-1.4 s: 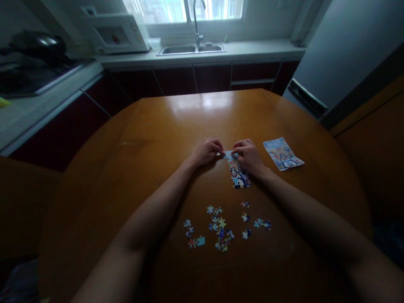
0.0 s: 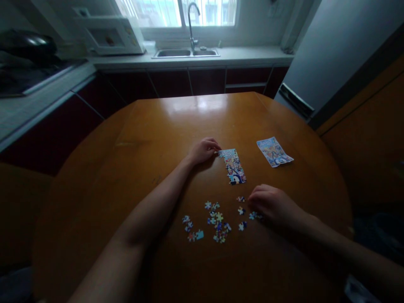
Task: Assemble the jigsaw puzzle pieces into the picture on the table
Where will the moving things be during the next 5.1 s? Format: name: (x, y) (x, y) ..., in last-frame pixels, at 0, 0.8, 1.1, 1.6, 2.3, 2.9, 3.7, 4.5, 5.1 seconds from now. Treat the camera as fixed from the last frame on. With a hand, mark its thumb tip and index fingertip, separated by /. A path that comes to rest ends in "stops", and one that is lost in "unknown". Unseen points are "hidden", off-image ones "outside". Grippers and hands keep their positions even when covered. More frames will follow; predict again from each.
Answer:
light blue puzzle piece: (253, 215) (250, 216) (243, 177) (220, 154) stops
left hand: (214, 151)/(221, 152) (213, 150)/(219, 153) (214, 151)/(219, 153) (216, 151)/(220, 152) (220, 155)/(221, 153) stops
right hand: (253, 203)/(250, 207) (258, 216)/(253, 217) (244, 176)/(243, 178) (222, 157)/(221, 159) (223, 155)/(222, 156) (226, 157)/(221, 161) (225, 157)/(221, 161) (222, 155)/(220, 143) (228, 153)/(224, 141)

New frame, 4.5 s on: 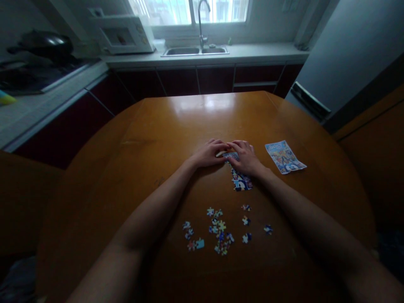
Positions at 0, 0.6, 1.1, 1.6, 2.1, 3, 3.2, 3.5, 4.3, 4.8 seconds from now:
left hand: (229, 159)/(231, 150) (227, 159)/(232, 151) (228, 159)/(232, 151) (227, 158)/(232, 151) (228, 153)/(232, 151) (223, 143)/(227, 141) (223, 143)/(227, 141) (223, 145)/(227, 143) (223, 147)/(227, 145) (222, 146)/(226, 141)
right hand: (227, 157)/(225, 145) (234, 155)/(231, 142) (235, 149)/(232, 142) (235, 153)/(230, 147) (235, 150)/(230, 147) (240, 151)/(231, 148) (242, 152)/(231, 148) (245, 142)/(238, 140) (223, 219)/(221, 225) (222, 222)/(218, 223)

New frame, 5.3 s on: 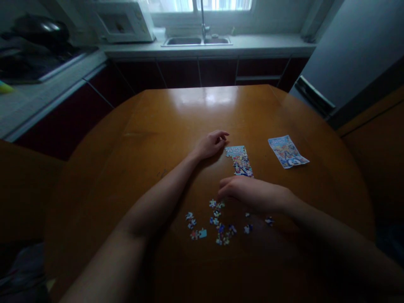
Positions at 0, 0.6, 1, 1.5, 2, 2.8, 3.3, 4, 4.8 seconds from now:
yellow puzzle piece: (220, 199) (238, 144) (237, 144) (231, 155) stops
left hand: (226, 141)/(229, 136) (235, 147)/(235, 142) (233, 146)/(232, 145) (225, 141)/(228, 143) (223, 143)/(228, 145) (231, 158)/(237, 142) (231, 153)/(235, 143) (233, 160)/(236, 145) (232, 154)/(235, 144)
right hand: (225, 200)/(219, 208) (238, 141)/(241, 142) (239, 143)/(239, 142) (233, 157)/(231, 159) (231, 159)/(229, 165) (245, 147)/(238, 148) stops

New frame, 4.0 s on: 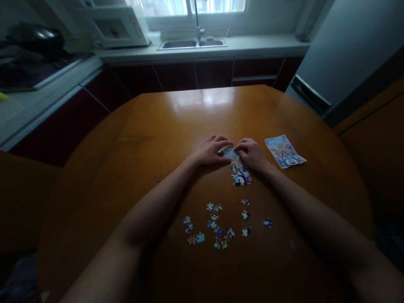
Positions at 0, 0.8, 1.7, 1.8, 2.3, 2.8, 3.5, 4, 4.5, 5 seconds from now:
multicolored puzzle piece: (223, 244) (223, 244) (223, 244) (223, 244) (223, 244) (223, 244) (218, 242) (218, 200) (242, 145) (229, 160)
left hand: (230, 161)/(233, 146) (229, 156)/(232, 146) (229, 157)/(232, 146) (229, 156)/(232, 145) (228, 150)/(231, 146) (227, 146)/(230, 145) (227, 145)/(230, 146) (224, 143)/(227, 144) (233, 141)/(236, 141) (230, 161)/(228, 158)
right hand: (239, 150)/(234, 153) (239, 150)/(234, 153) (239, 150)/(234, 153) (240, 150)/(234, 153) (240, 150)/(235, 153) (227, 229)/(227, 235) (218, 248)/(220, 249) (223, 203)/(221, 206) (242, 146)/(245, 143) (230, 161)/(231, 158)

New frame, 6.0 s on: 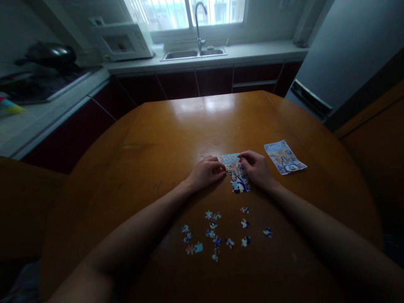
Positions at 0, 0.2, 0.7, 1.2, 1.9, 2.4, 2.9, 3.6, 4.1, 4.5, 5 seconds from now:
right hand: (240, 158)/(237, 158) (239, 164)/(233, 164) (234, 171)/(228, 174) (236, 170)/(226, 173) (235, 170)/(228, 172) (236, 169)/(229, 171) (240, 165)/(232, 166) (236, 169)/(230, 173) (236, 167)/(231, 169) (235, 171)/(227, 174) (236, 169)/(231, 172)

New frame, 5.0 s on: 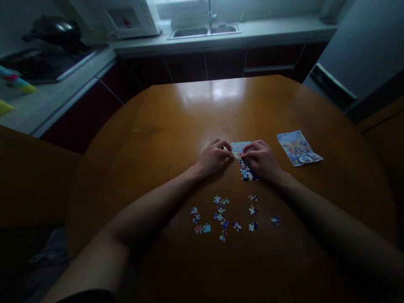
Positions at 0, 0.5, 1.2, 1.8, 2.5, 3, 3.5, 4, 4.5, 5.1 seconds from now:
orange-pink puzzle piece: (198, 230) (198, 230) (198, 230) (198, 230) (198, 230) (198, 230) (198, 230) (200, 228) (200, 213) (233, 157)
left hand: (232, 156)/(235, 159) (231, 155)/(235, 159) (231, 156)/(236, 160) (230, 153)/(234, 156) (227, 152)/(230, 157) stops
right hand: (245, 157)/(240, 160) (245, 156)/(239, 157) (245, 157)/(240, 159) (246, 154)/(241, 155) (248, 155)/(241, 156) (253, 154)/(244, 155) (203, 221)/(203, 221) (203, 227)/(201, 225) (207, 212)/(199, 218) (237, 158)/(234, 160)

